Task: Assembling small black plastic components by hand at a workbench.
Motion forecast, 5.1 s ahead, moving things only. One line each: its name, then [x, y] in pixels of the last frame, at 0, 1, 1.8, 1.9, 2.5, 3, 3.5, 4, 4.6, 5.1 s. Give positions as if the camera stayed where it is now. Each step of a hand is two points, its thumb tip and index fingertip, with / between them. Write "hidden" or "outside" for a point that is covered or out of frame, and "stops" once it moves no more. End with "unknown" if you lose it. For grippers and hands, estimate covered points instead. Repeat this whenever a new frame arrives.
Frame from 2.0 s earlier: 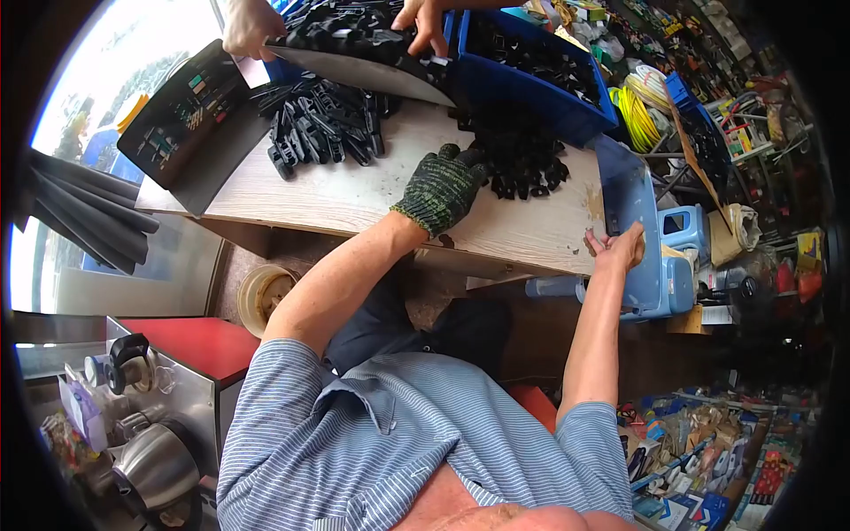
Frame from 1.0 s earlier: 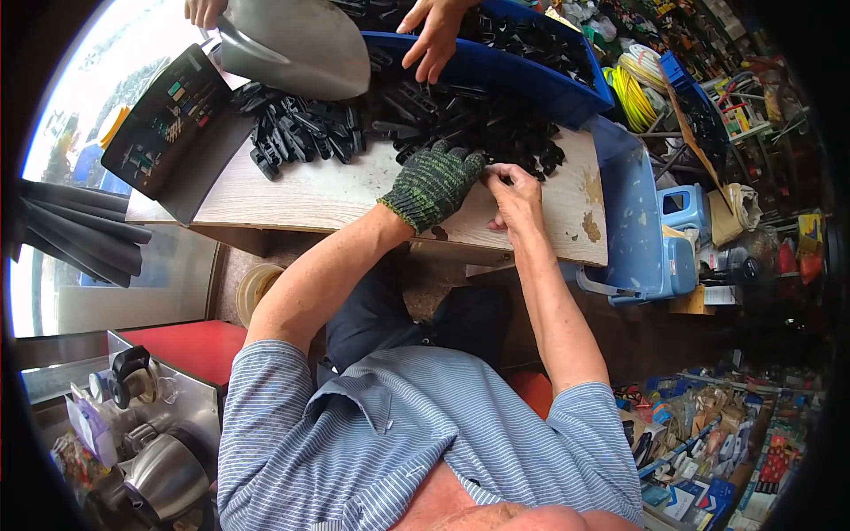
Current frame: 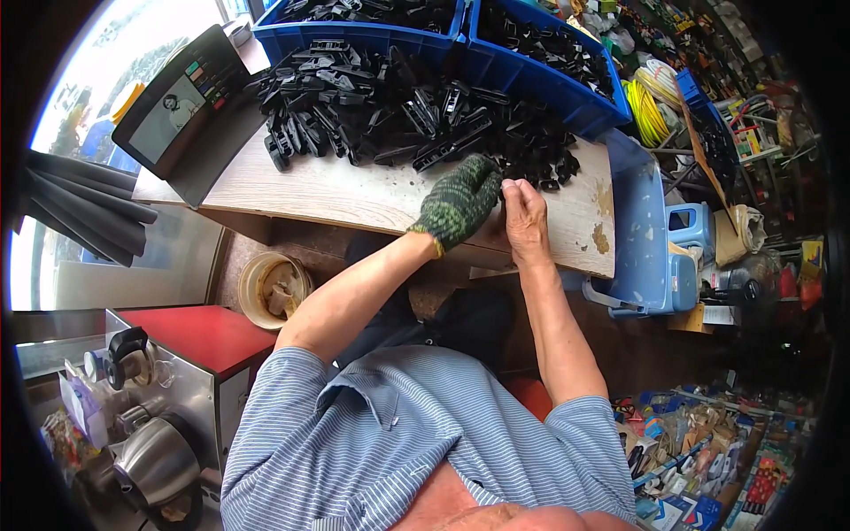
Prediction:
long black plastic lever: hidden [439, 140] [507, 204] [505, 201] hidden hidden hidden hidden hidden hidden
long black plastic lever: hidden [466, 163] [466, 163] [466, 163] [466, 163] [461, 162] [472, 158] [461, 176] [451, 178] [470, 185]
small black plastic clip: hidden [551, 184] [551, 184] [551, 184] [551, 184] [551, 184] [551, 184] [546, 180] [518, 196] [515, 205]
left hand: [497, 181]/[491, 171] [444, 176]/[448, 147] [497, 201]/[497, 194] [495, 201]/[494, 194] [521, 217]/[522, 198] [458, 170]/[452, 157] [466, 166]/[465, 157] [460, 182]/[445, 177] [512, 217]/[508, 198] [480, 196]/[475, 174]
right hand: [506, 181]/[502, 196] [526, 180]/[515, 196] [535, 185]/[515, 189] [531, 184]/[515, 190] [534, 190]/[526, 209] [620, 201]/[619, 207] [546, 189]/[554, 176] [538, 187]/[547, 177] [514, 194]/[514, 199] [519, 192]/[516, 213]

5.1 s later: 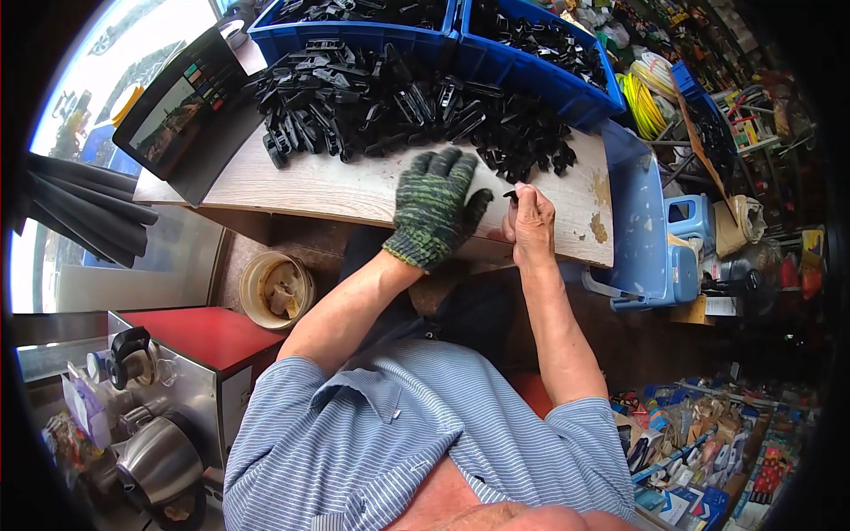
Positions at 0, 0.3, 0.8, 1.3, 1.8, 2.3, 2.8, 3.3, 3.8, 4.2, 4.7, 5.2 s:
long black plastic lever: [468, 178] [479, 182] [509, 207] [510, 209] [516, 213] [510, 214] [522, 214] [508, 214] stops
small black plastic clip: [511, 195] [523, 194] [521, 200] [523, 200] [523, 203] [525, 203] [528, 206] [522, 202] stops
left hand: [477, 188]/[471, 166] [473, 190]/[467, 181] [504, 199]/[503, 193] [500, 194]/[494, 188] [510, 210]/[509, 191] [499, 197]/[496, 193] [509, 219]/[513, 185] [483, 205]/[495, 183] [504, 226]/[510, 195] [494, 207]/[498, 207] [520, 209]/[519, 197] [488, 208]/[494, 198]
right hand: [516, 183]/[514, 205] [534, 183]/[524, 203] [533, 192]/[520, 209] [537, 194]/[524, 210] [536, 195]/[524, 213] [537, 194]/[524, 210] [534, 200]/[529, 219] [535, 194]/[523, 215] [531, 195]/[525, 216] [535, 193]/[520, 208] [540, 192]/[529, 212] [533, 193]/[516, 207]

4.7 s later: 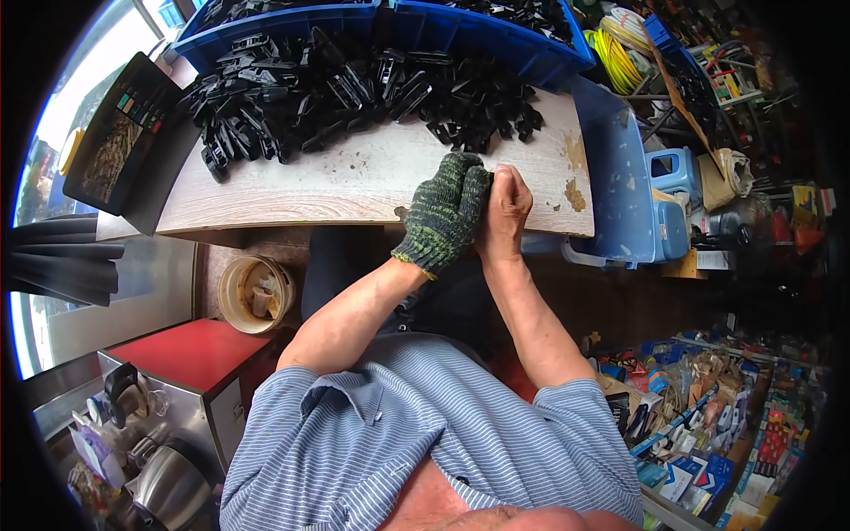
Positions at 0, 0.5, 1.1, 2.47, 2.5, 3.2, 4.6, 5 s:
small black plastic clip: hidden hidden hidden [425, 137] [425, 138] [440, 137] [453, 151] [468, 154]
long black plastic lever: hidden hidden hidden hidden hidden hidden [394, 137] [453, 172]
left hand: [480, 186]/[478, 172] [444, 188]/[451, 176] [477, 195]/[479, 172] [404, 146]/[404, 124] [406, 147]/[406, 126] [433, 162]/[425, 147] [387, 150]/[377, 138] [431, 175]/[434, 165]
right hand: [501, 164]/[491, 187] [492, 166]/[475, 183] [495, 167]/[487, 187] [430, 127]/[443, 138] [427, 126]/[441, 137] [439, 132]/[443, 150] [466, 136]/[459, 167] [485, 138]/[463, 147]

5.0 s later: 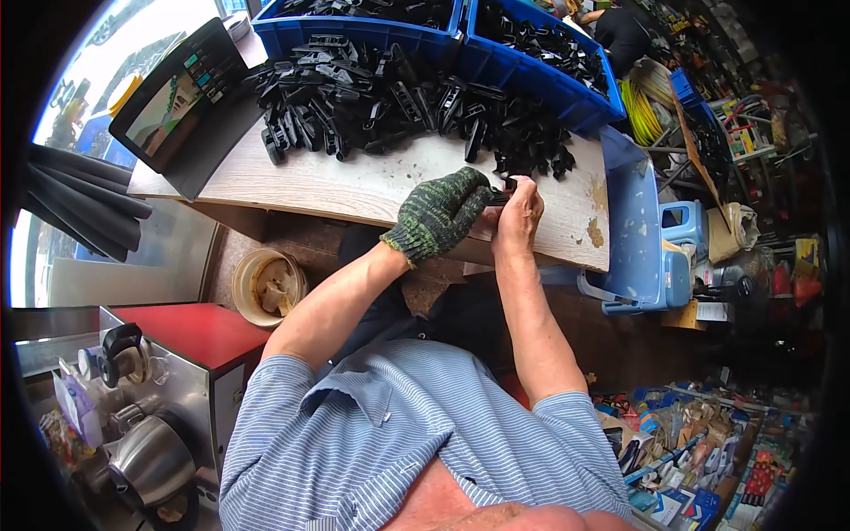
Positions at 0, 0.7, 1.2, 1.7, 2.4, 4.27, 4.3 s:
small black plastic clip: [510, 183] [575, 192] [610, 199] hidden hidden hidden hidden
long black plastic lever: [497, 196] [564, 195] [598, 195] hidden hidden hidden hidden
long black plastic lever: hidden hidden hidden [421, 122] [442, 163] [485, 192] [492, 200]
small black plastic clip: hidden hidden hidden hidden [536, 170] [518, 198] [518, 199]
left hand: [478, 196]/[480, 188] [512, 200]/[505, 179] [394, 144]/[393, 132] [426, 154]/[427, 121] [431, 174]/[431, 159] [471, 199]/[470, 189] [482, 205]/[481, 195]
right hand: [527, 171]/[506, 176] [514, 182]/[505, 196] [623, 196]/[609, 202] [538, 179]/[539, 188] [534, 169]/[534, 183] [530, 188]/[516, 205] [532, 189]/[517, 205]

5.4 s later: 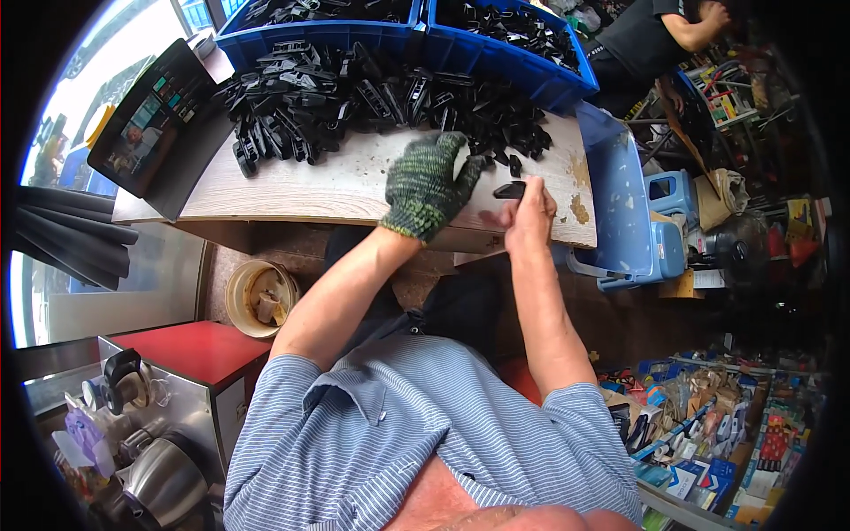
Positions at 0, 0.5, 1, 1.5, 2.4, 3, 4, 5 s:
long black plastic lever: [448, 119] [441, 130] [432, 184] [423, 165] [437, 165] [490, 197] hidden hidden
small black plastic clip: [515, 165] [515, 165] [513, 162] [499, 175] [499, 185] [500, 188] hidden hidden
left hand: [473, 160]/[460, 140] [428, 146]/[438, 133] [433, 174]/[438, 154] [478, 195]/[475, 165] [432, 167]/[422, 163] [485, 199]/[485, 193] [500, 194]/[494, 175] [483, 212]/[486, 184]
right hand: [531, 172]/[520, 188] [570, 167]/[566, 178] [509, 160]/[521, 168] [500, 173]/[499, 186] [500, 174]/[490, 192] [512, 179]/[498, 191] [516, 186]/[510, 207] [503, 189]/[500, 204]

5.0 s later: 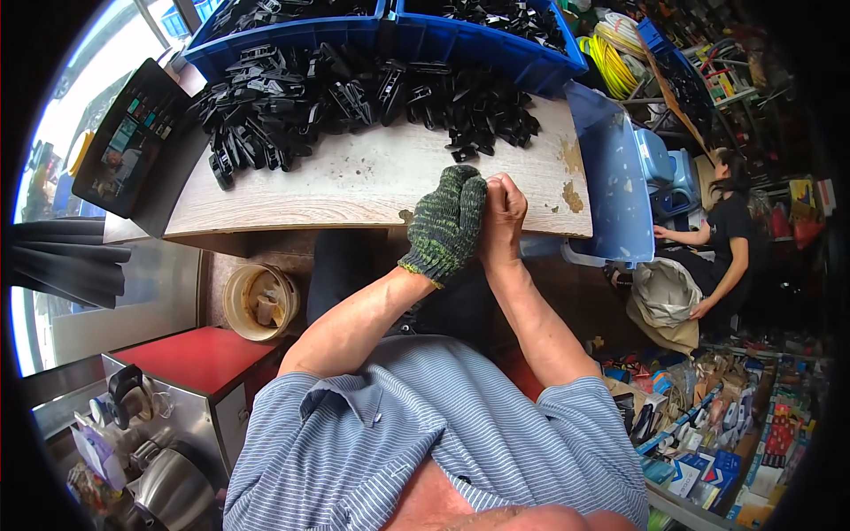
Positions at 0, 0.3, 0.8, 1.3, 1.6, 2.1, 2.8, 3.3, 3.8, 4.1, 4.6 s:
small black plastic clip: hidden hidden hidden [473, 171] [481, 175] [483, 175] [485, 177] [489, 174] [500, 171] [499, 176] [487, 178]
long black plastic lever: hidden hidden hidden hidden hidden hidden [380, 135] [404, 143] [488, 184] [488, 184] [476, 190]
left hand: [470, 206]/[471, 176] [445, 150]/[440, 135] [447, 142]/[438, 140] [461, 200]/[468, 187] [414, 127]/[400, 105] [369, 128]/[372, 119] [378, 158]/[389, 131] [394, 155]/[386, 148] [477, 190]/[467, 175] [467, 184]/[462, 165] [462, 186]/[459, 172]
right hand: [489, 181]/[486, 197] [519, 172]/[511, 195] [608, 168]/[595, 174] [476, 164]/[470, 175] [489, 161]/[485, 184] [496, 161]/[485, 179] [497, 160]/[489, 185] [500, 159]/[489, 181] [512, 160]/[493, 163] [515, 163]/[496, 173] [501, 164]/[486, 178]

